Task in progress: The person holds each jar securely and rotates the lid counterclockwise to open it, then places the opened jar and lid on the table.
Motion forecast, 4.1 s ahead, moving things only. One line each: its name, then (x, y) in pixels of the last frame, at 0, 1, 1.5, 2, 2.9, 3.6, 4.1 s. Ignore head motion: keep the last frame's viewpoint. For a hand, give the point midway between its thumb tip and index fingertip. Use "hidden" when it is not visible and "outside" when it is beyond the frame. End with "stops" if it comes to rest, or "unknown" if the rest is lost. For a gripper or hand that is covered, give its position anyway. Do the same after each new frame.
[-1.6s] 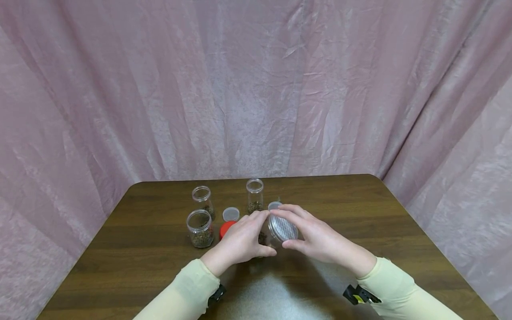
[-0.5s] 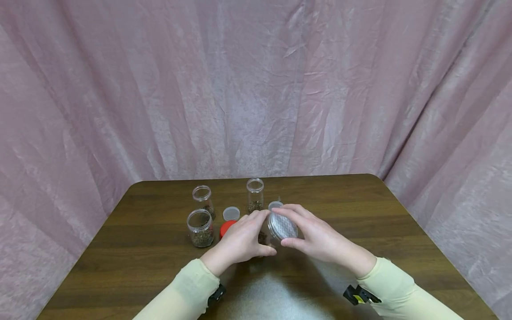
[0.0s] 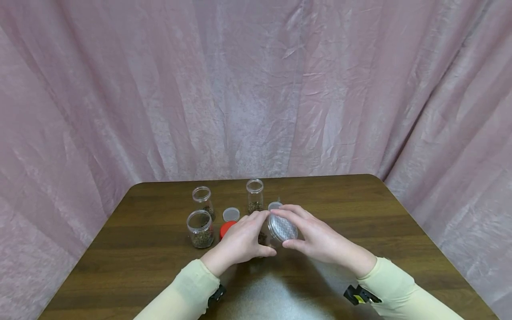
large clear jar: (265, 236) (264, 236) (265, 236) (265, 235) (266, 223) (263, 220) (262, 219)
silver metal lid: (283, 228) (283, 226) (284, 226) (285, 225) (299, 219) (289, 225) (287, 228)
left hand: (271, 232) (271, 232) (271, 232) (271, 232) (263, 217) (259, 215) (258, 211)
right hand: (275, 226) (273, 223) (274, 223) (275, 222) (290, 216) (281, 224) (279, 228)

